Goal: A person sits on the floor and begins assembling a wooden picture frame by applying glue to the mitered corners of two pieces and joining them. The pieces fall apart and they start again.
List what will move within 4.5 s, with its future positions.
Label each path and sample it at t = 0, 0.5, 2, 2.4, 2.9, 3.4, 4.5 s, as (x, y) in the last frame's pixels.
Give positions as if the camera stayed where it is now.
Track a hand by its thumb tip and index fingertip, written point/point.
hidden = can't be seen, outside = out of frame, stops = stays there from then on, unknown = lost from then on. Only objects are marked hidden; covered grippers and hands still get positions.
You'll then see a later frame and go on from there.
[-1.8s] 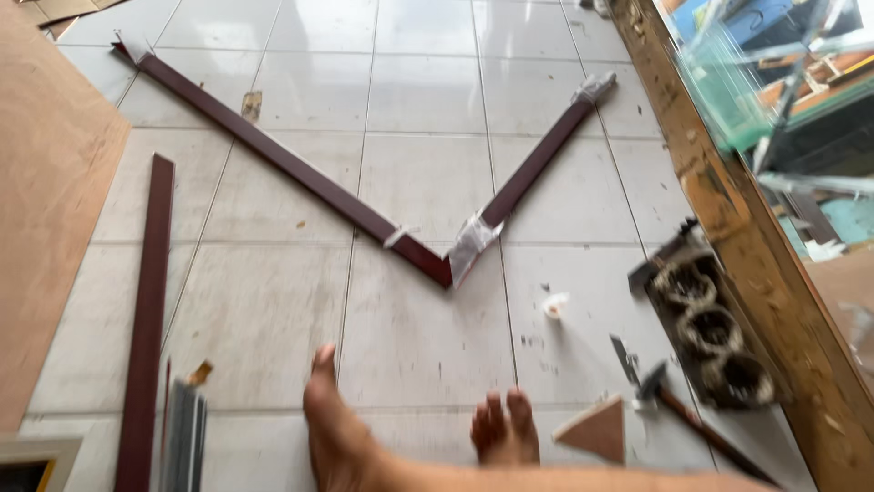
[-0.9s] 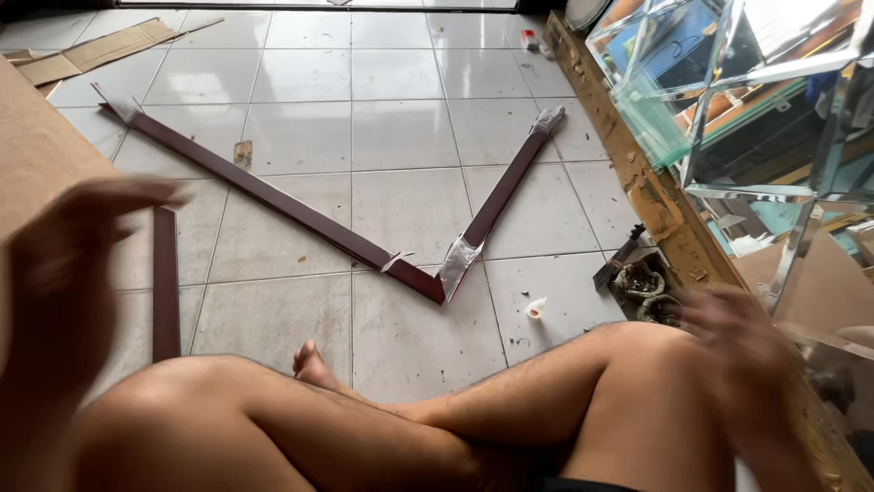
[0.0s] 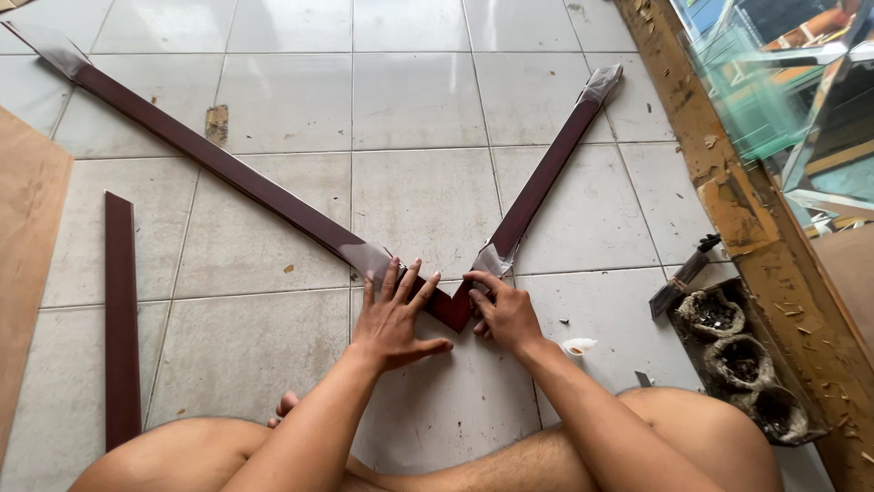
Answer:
short maroon frame piece: (538, 186) (482, 140) (495, 140) (489, 137) (476, 153) (495, 174) (542, 166)
left hand: (453, 351)/(440, 283) (458, 341)/(436, 281) (448, 333)/(447, 288) (453, 331)/(437, 301) (446, 331)/(458, 299) (442, 331)/(455, 315) (444, 332)/(454, 325)
right hand: (475, 300)/(467, 285) (466, 291)/(457, 271) (465, 296)/(455, 273) (465, 298)/(453, 273) (475, 316)/(472, 259) (483, 310)/(492, 258) (552, 255)/(577, 217)

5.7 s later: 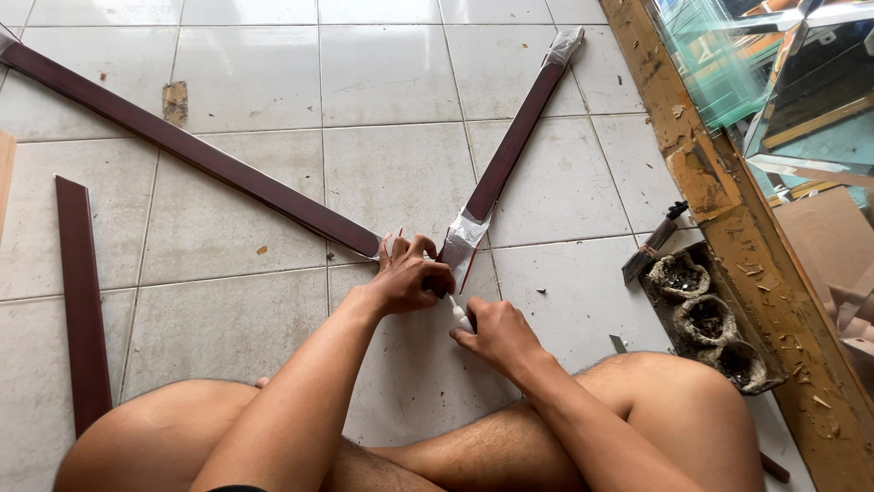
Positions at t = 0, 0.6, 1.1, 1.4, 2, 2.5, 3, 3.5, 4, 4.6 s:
small white glue bottle: (462, 317) (460, 317) (459, 315) (458, 316) (459, 313) (460, 312) (460, 312) (513, 261) stops
right hand: (457, 342)/(474, 334) (459, 336)/(471, 329) (457, 335)/(469, 329) (456, 333)/(469, 329) (456, 329)/(470, 329) (456, 327)/(470, 328) (457, 327)/(470, 328) (502, 280)/(514, 269) (473, 305)/(494, 296) (473, 305)/(478, 287)

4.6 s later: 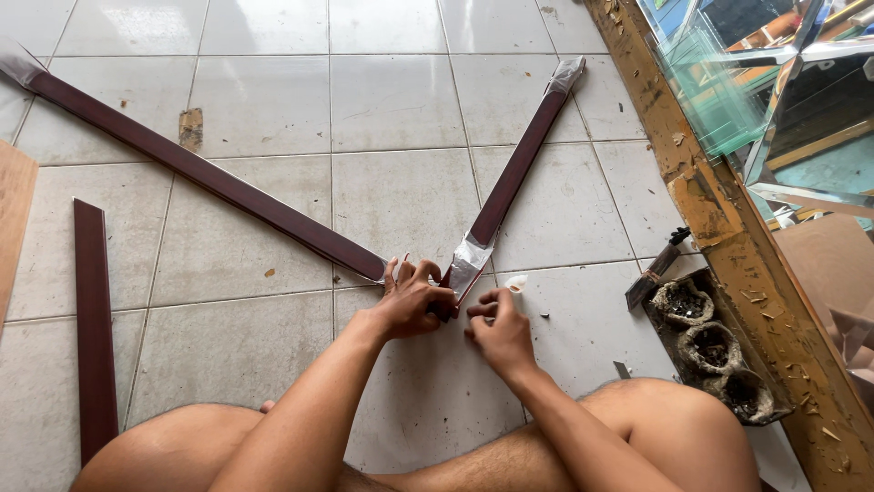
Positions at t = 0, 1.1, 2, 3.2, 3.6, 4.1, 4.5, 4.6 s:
long maroon frame piece: (223, 183) (220, 185) (222, 179) (227, 168) (228, 172) (196, 185) stops
short maroon frame piece: (512, 178) (512, 181) (518, 179) (476, 165) (469, 168) (482, 157) (478, 145) (478, 147)
left hand: (436, 332)/(446, 319) (392, 286)/(364, 274) (384, 291)/(360, 274) (384, 306)/(352, 268) (419, 330)/(421, 289) (421, 311)/(413, 273) (419, 294)/(412, 261) (421, 295)/(418, 264)
right hand: (478, 329)/(482, 311) (474, 300)/(477, 278) (468, 299)/(473, 273) (464, 305)/(469, 272) (434, 280)/(457, 306) (434, 261)/(443, 281) (430, 245)/(438, 265) (429, 244)/(437, 266)

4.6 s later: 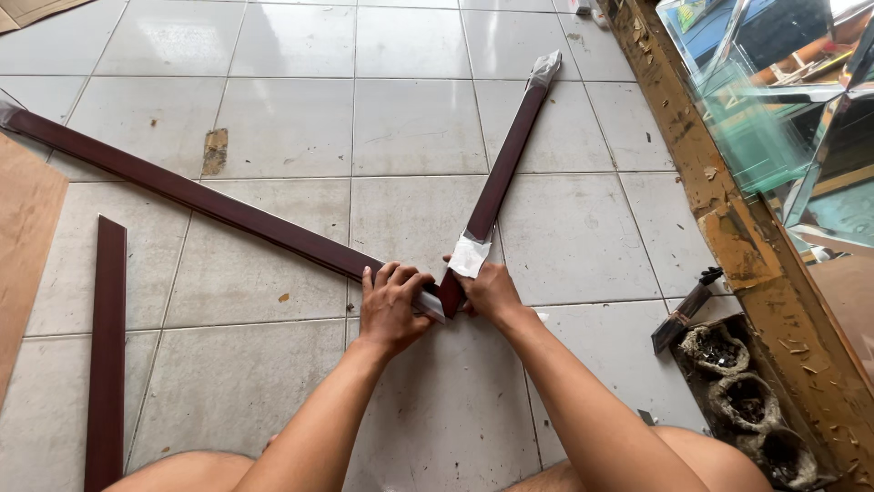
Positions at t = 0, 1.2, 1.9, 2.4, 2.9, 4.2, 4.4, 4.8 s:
small white glue bottle: (542, 317) (542, 317) (542, 317) (542, 317) (542, 317) (477, 330) stops
left hand: (436, 323)/(434, 290) (433, 319)/(438, 285) (444, 318)/(442, 284) (442, 319)/(447, 293) (437, 320)/(447, 308) (443, 321)/(457, 311) stops
right hand: (446, 273)/(454, 296) (437, 271)/(451, 305) (440, 267)/(453, 295) (440, 265)/(451, 289) (480, 294)/(490, 277) (476, 348)/(482, 340) stops

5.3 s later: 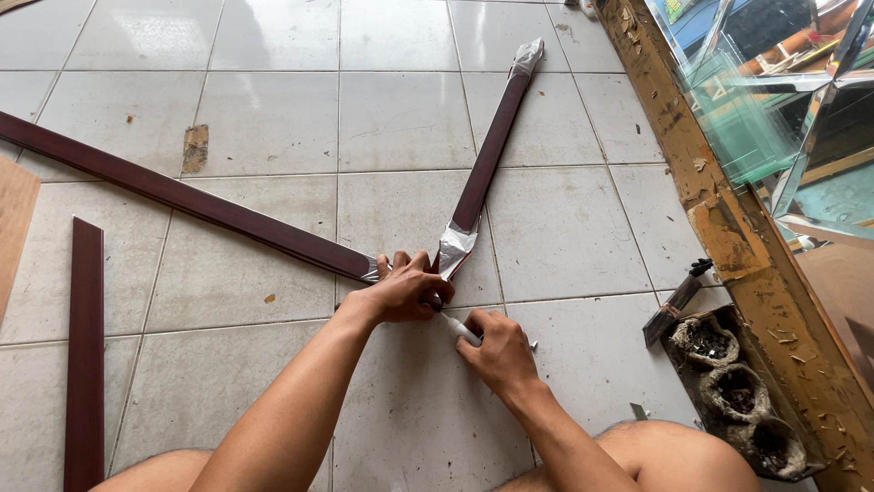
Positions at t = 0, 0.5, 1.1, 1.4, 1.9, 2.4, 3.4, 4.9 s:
small white glue bottle: (462, 329) (464, 329) (463, 328) (463, 328) (463, 328) (463, 328) (462, 327) (508, 290)
right hand: (463, 346)/(469, 342) (464, 345)/(469, 342) (460, 341)/(468, 341) (459, 340)/(468, 340) (459, 339)/(467, 339) (459, 339)/(467, 338) (459, 339)/(465, 338) (435, 319)/(458, 311)

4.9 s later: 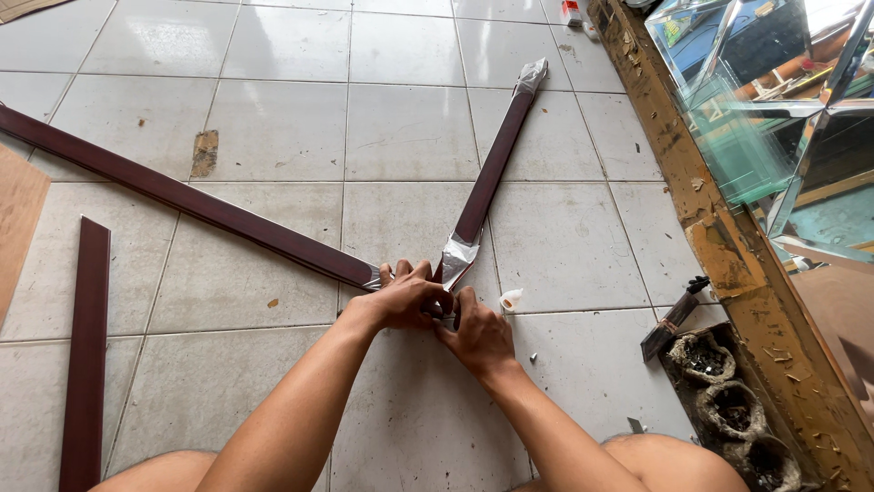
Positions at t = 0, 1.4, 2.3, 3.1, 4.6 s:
right hand: (436, 329)/(459, 321) (463, 329)/(463, 354) (455, 335)/(466, 348) (467, 330)/(462, 358) (461, 334)/(461, 358)

